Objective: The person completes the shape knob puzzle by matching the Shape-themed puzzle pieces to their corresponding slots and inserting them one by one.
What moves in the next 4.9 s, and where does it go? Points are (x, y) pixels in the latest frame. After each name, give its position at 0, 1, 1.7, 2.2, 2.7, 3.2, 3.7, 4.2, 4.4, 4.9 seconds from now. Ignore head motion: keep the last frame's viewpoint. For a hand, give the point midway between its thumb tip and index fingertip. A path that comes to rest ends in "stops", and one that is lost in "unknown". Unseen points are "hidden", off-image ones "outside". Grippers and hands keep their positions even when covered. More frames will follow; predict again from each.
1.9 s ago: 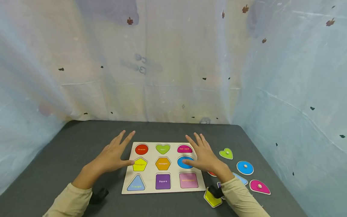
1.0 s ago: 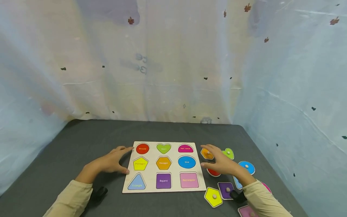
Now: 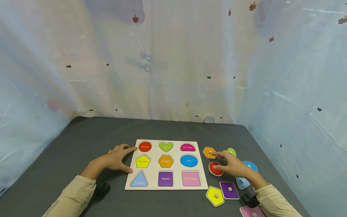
red circle puzzle piece: (216, 169) (215, 169) (210, 161) (200, 157) (191, 154) (183, 153) (173, 149) (166, 148) (163, 147) (154, 147)
right hand: (211, 161) (214, 170) (209, 162) (198, 158) (190, 155) (181, 153) (171, 150) (164, 149) (162, 148) (152, 147)

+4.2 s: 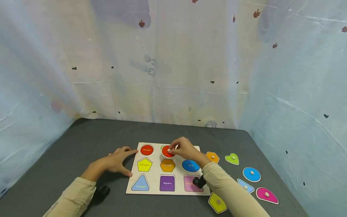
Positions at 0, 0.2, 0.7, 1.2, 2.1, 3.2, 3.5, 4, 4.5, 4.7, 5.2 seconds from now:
red circle puzzle piece: (168, 151) (166, 151) (156, 150) (151, 148) (147, 149) stops
right hand: (166, 152) (164, 152) (154, 150) (150, 149) (145, 149) (152, 146) (156, 146) (165, 148) (175, 149) (181, 149) (194, 149)

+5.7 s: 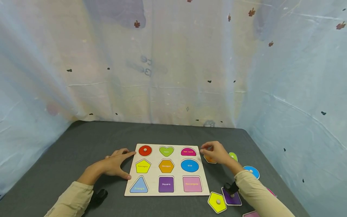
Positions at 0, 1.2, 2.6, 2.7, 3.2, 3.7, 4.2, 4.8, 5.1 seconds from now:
green heart puzzle piece: (232, 157) (232, 157) (231, 158) (231, 158) (230, 158) (228, 155) (222, 153) (214, 152) (211, 153)
right hand: (199, 151) (221, 151) (230, 159) (230, 159) (230, 158) (228, 155) (222, 153) (215, 152) (212, 152)

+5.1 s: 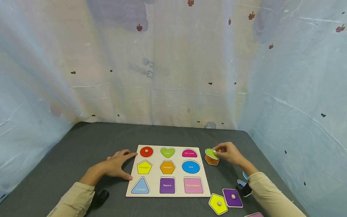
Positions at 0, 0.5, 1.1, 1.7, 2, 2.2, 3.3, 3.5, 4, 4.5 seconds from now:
green heart puzzle piece: (212, 154) (205, 153) (197, 151) (186, 151) (182, 151) (180, 151) (168, 150) stops
right hand: (213, 153) (205, 152) (196, 152) (186, 151) (182, 152) (179, 152) (167, 151) stops

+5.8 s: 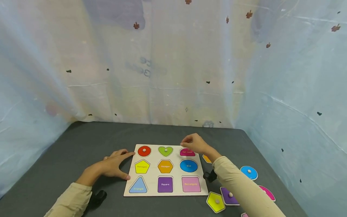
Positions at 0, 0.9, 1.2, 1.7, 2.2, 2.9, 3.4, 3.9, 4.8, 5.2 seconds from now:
magenta half-round puzzle piece: (266, 193) (266, 193) (266, 193) (266, 193) (266, 193) (266, 193) (266, 193) (265, 192) (264, 191) (259, 186)
right hand: (179, 146) (199, 151) (206, 154) (219, 162) (229, 166) (252, 174) (261, 190) unknown

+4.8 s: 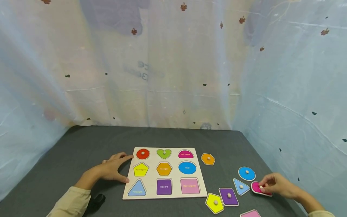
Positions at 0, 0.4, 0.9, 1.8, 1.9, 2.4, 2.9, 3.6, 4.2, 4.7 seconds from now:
magenta half-round puzzle piece: (261, 189) (256, 183) (244, 175) (230, 167) (228, 165) (219, 162) (213, 160) (205, 157) (197, 154) (193, 151)
right hand: (260, 190) (255, 184) (243, 176) (228, 168) (226, 167) (217, 163) (210, 161) (202, 158) (195, 155) (190, 152)

